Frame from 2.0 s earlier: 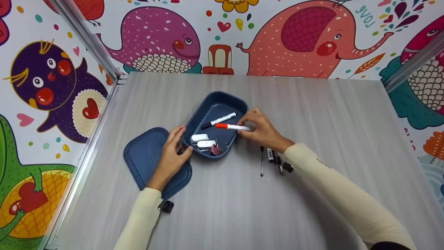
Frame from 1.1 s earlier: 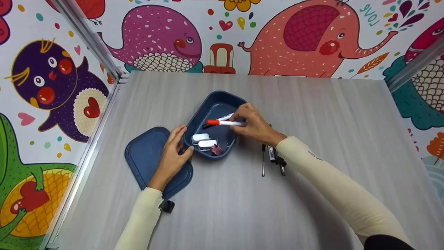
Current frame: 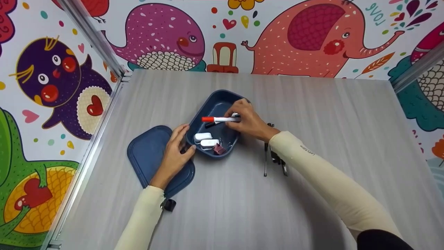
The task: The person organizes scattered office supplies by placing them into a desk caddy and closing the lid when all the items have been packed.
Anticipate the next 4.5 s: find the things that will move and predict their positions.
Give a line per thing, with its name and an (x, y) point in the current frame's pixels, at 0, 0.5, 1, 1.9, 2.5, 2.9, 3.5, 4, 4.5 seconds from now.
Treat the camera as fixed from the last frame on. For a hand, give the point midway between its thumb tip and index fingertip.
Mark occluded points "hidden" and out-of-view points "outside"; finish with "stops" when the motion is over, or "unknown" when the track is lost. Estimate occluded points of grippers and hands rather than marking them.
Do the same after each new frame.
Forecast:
right hand: (226, 124) (225, 125) (224, 125) (219, 127) (221, 122) (221, 128) (231, 134) (246, 140) (259, 145)

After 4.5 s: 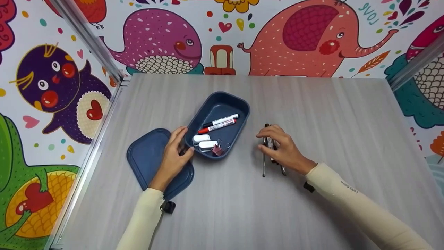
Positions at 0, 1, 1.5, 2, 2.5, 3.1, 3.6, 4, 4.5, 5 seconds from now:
clear ballpoint pen with black cap: (280, 158) (280, 158) (280, 158) (280, 158) (280, 156) (283, 154) (286, 154) (288, 152) stops
right hand: (257, 145) (269, 148) (273, 148) (278, 153) (279, 156) (283, 155) (286, 157) (288, 157) stops

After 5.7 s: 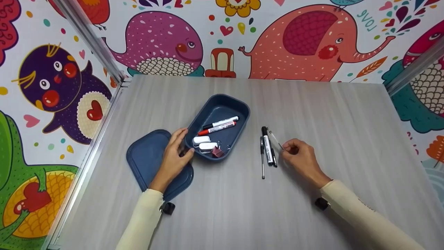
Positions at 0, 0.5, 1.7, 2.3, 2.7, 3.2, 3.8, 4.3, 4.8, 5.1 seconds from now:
clear ballpoint pen with black cap: (283, 149) (280, 149) (275, 147) (270, 144) (264, 142) (261, 142) (258, 138) (253, 134) (248, 134) (245, 131)
right hand: (284, 154) (282, 154) (277, 152) (269, 149) (264, 147) (260, 146) (256, 142) (251, 138) (247, 137) (244, 136)

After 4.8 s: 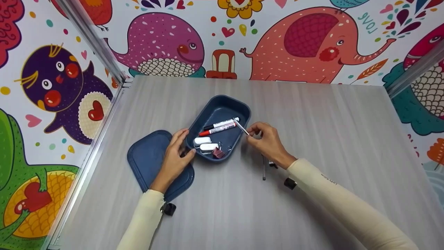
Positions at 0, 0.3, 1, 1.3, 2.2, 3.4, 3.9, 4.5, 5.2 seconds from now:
clear ballpoint pen with black cap: (249, 135) (246, 132) (238, 131) (236, 131) (229, 127) (218, 127) (215, 129) (214, 130) (214, 134)
right hand: (247, 138) (245, 137) (238, 135) (236, 135) (229, 131) (218, 133) stops

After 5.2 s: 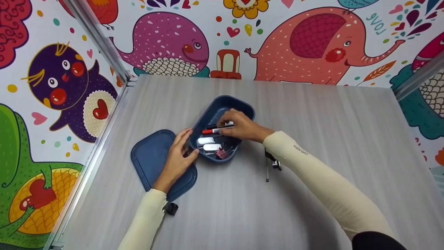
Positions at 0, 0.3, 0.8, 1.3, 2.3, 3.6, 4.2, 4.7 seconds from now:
right hand: (219, 133) (220, 136) (227, 135) (230, 140) (243, 151) (266, 161) (275, 159) (277, 157)

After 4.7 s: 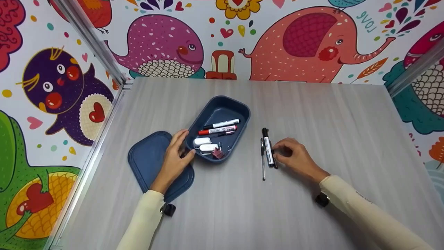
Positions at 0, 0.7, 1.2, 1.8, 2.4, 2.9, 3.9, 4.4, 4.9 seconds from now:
clear ballpoint pen with black cap: (273, 149) (275, 148) (281, 144) (283, 141) (287, 136) (286, 131) (283, 128) (281, 125) (274, 124)
right hand: (273, 156) (276, 154) (283, 152) (287, 149) (290, 145) (288, 140) (286, 138) (284, 135) (277, 133)

